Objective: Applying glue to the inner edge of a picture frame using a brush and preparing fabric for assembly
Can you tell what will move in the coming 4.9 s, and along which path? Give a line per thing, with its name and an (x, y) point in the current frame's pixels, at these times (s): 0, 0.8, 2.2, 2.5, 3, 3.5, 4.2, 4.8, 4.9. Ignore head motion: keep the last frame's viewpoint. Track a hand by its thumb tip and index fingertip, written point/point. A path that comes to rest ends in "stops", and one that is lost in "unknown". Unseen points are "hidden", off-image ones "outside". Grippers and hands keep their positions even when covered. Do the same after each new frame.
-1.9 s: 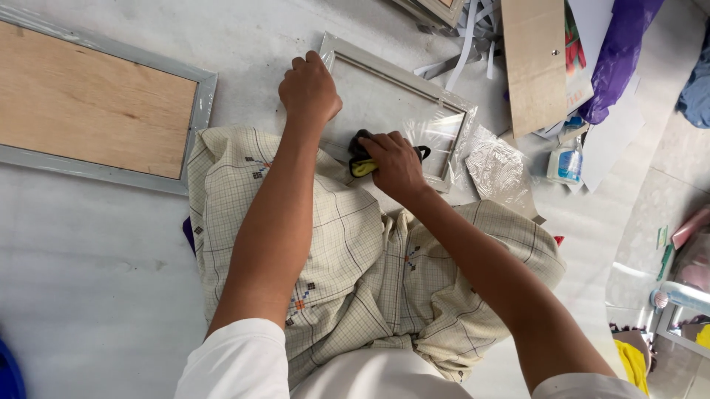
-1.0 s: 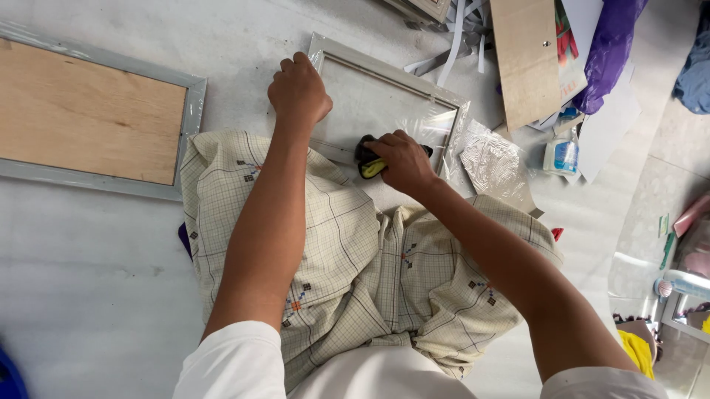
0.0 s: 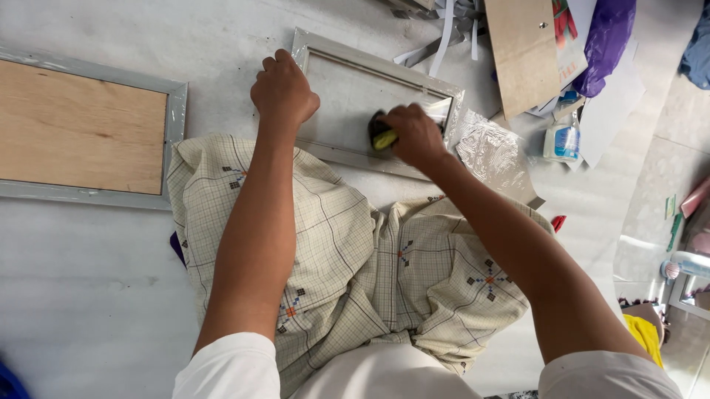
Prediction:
black and yellow cloth: (385, 133) (387, 140) (398, 120) (400, 146) (401, 122) (407, 123) (416, 128) stops
gray picture frame with clear pane: (371, 106) (370, 106) (395, 121) stops
left hand: (294, 90)/(283, 69) (294, 91)/(281, 66) (393, 123)/(408, 105) (391, 154)/(410, 140) (392, 129)/(410, 112) (402, 129)/(413, 109) (408, 127)/(419, 118) (410, 121)/(414, 116) (411, 119)/(416, 114)
right hand: (400, 138)/(385, 118) (398, 143)/(386, 123) (534, 107)/(524, 104) (580, 94)/(564, 91) (584, 96)/(567, 89) (587, 96)/(570, 93) (579, 94)/(564, 92) (580, 99)/(560, 98) (583, 97)/(554, 99)

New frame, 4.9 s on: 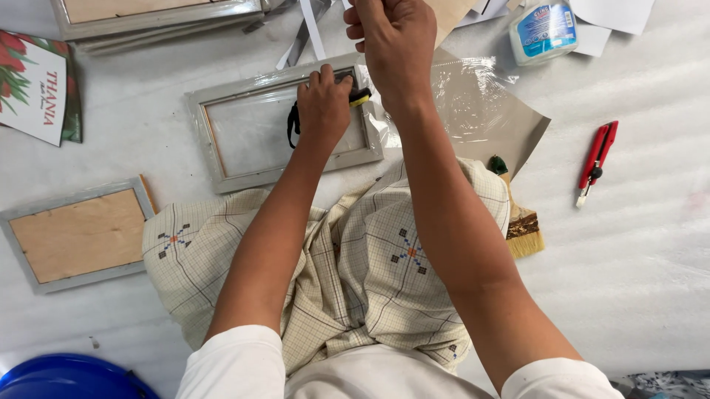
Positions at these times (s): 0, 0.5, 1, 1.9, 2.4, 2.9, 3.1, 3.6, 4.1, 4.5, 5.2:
black and yellow cloth: (351, 94) (352, 145) (350, 107) (308, 116) (290, 98) (291, 155) (276, 116) (283, 136) (241, 96) (246, 150) (247, 107)
left hand: (336, 94)/(342, 85) (345, 152)/(355, 137) (342, 115)/(349, 97) (305, 114)/(310, 107) (283, 102)/(291, 89) (281, 155)/(290, 150) (268, 112)/(275, 111) (275, 141)/(274, 136) (226, 100)/(233, 95) (230, 159)/(238, 156) (231, 108)/(228, 111)
right hand: outside/(349, 13) outside/(343, 19) outside/(338, 19) (333, 17)/(328, 31) (325, 25)/(319, 34) (321, 28)/(316, 36) (319, 29)/(313, 36) (312, 20)/(308, 29) (313, 22)/(305, 30) (315, 27)/(305, 34) (308, 34)/(306, 44)

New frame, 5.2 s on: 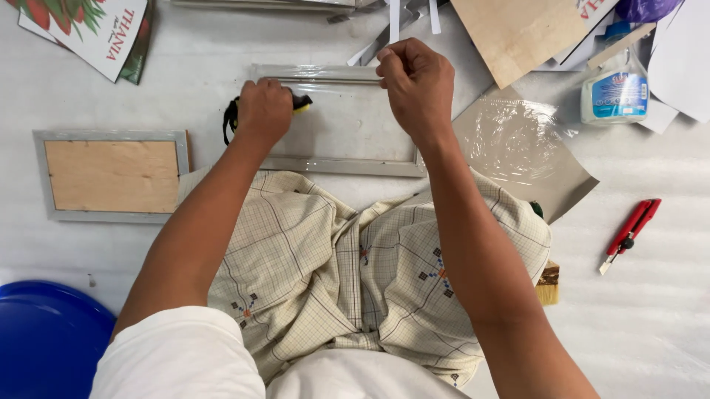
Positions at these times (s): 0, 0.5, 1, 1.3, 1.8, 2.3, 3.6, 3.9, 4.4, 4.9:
black and yellow cloth: (294, 103) (290, 145) (306, 97) (326, 130) (343, 99) (354, 152) (410, 108) (408, 123) (410, 110) (351, 119)
left hand: (279, 100)/(275, 102) (270, 149)/(269, 150) (288, 98)/(284, 105) (311, 134)/(302, 139) (328, 98)/(329, 97) (343, 152)/(340, 150) (399, 103)/(401, 102) (403, 118)/(398, 119) (402, 105)/(402, 105) (352, 116)/(345, 119)
right hand: (384, 53)/(379, 62) (390, 55)/(385, 62) (386, 53)/(382, 58) (387, 55)/(380, 63) (387, 50)/(382, 60) (399, 46)/(394, 50) (460, 27)/(441, 42) (459, 32)/(446, 48) (453, 23)/(433, 40) (456, 21)/(437, 39)

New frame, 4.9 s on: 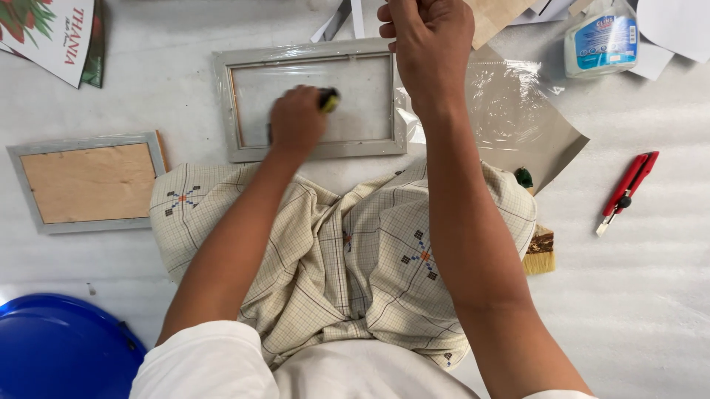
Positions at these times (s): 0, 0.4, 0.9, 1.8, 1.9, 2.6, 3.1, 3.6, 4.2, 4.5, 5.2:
black and yellow cloth: (325, 101) (296, 88) (302, 94) hidden hidden outside outside outside outside outside hidden
wooden paintbrush with green tip: (539, 243) (539, 243) (539, 243) (539, 243) (539, 243) (539, 243) (539, 243) (539, 243) (539, 243) (576, 241) (642, 290)
left hand: (322, 99)/(315, 103) (291, 93)/(286, 98) (303, 101)/(291, 94) unknown
right hand: outside/(384, 9) outside/(375, 6) outside/(383, 3) outside outside (344, 61)/(348, 62) (316, 110)/(323, 104) (324, 112)/(331, 98) (632, 144)/(635, 138) (562, 233)/(594, 220) (661, 249)/(671, 249)

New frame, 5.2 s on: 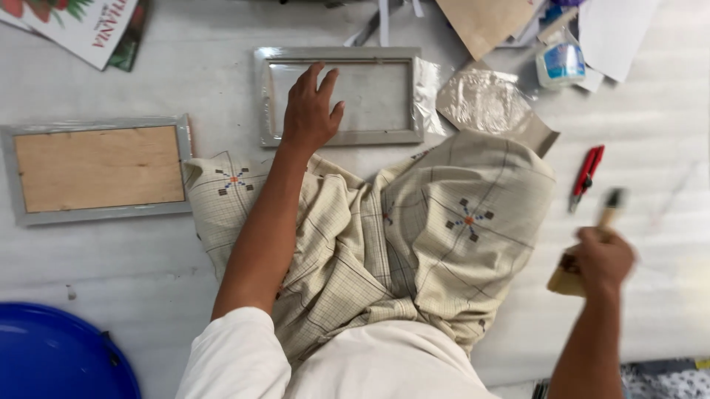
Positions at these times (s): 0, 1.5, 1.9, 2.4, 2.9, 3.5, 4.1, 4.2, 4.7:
wooden paintbrush with green tip: (586, 250) (424, 156) (457, 113) (486, 89) (479, 93) (410, 135) (399, 122) (410, 112) (392, 129)
left hand: (339, 100)/(333, 68) (287, 51)/(258, 28) (279, 46)/(254, 26) (274, 43)/(252, 26) (271, 41)/(250, 27) (265, 36)/(243, 24) (248, 26)/(230, 20) (246, 26)/(226, 21) (247, 28)/(221, 18)
right hand: (584, 229)/(587, 231) (371, 101)/(362, 85) (386, 70)/(383, 58) (403, 51)/(408, 38) (406, 53)/(402, 40) (361, 96)/(355, 82) (341, 86)/(332, 73) (334, 74)/(328, 60) (336, 95)/(325, 82)

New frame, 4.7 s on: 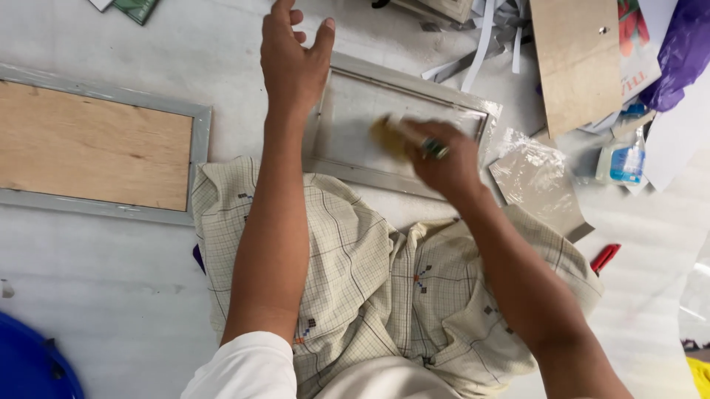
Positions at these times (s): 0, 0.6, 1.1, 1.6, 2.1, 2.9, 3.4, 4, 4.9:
wooden paintbrush with green tip: (403, 137) (376, 149) (379, 103) (357, 143) (440, 141) (483, 147) (439, 140) (392, 158) (413, 129)
left hand: (326, 28)/outside (323, 22)/outside (324, 22)/(293, 0) (324, 19)/outside (334, 16)/(321, 18) (337, 15)/outside (330, 20)/outside (334, 28)/(304, 0) (318, 28)/outside
right hand: (410, 148)/(403, 130) (376, 154)/(366, 142) (368, 97)/(377, 69) (344, 135)/(348, 125) (423, 145)/(421, 137) (465, 153)/(467, 136) (439, 149)/(427, 133) (394, 156)/(384, 138) (401, 137)/(406, 108)

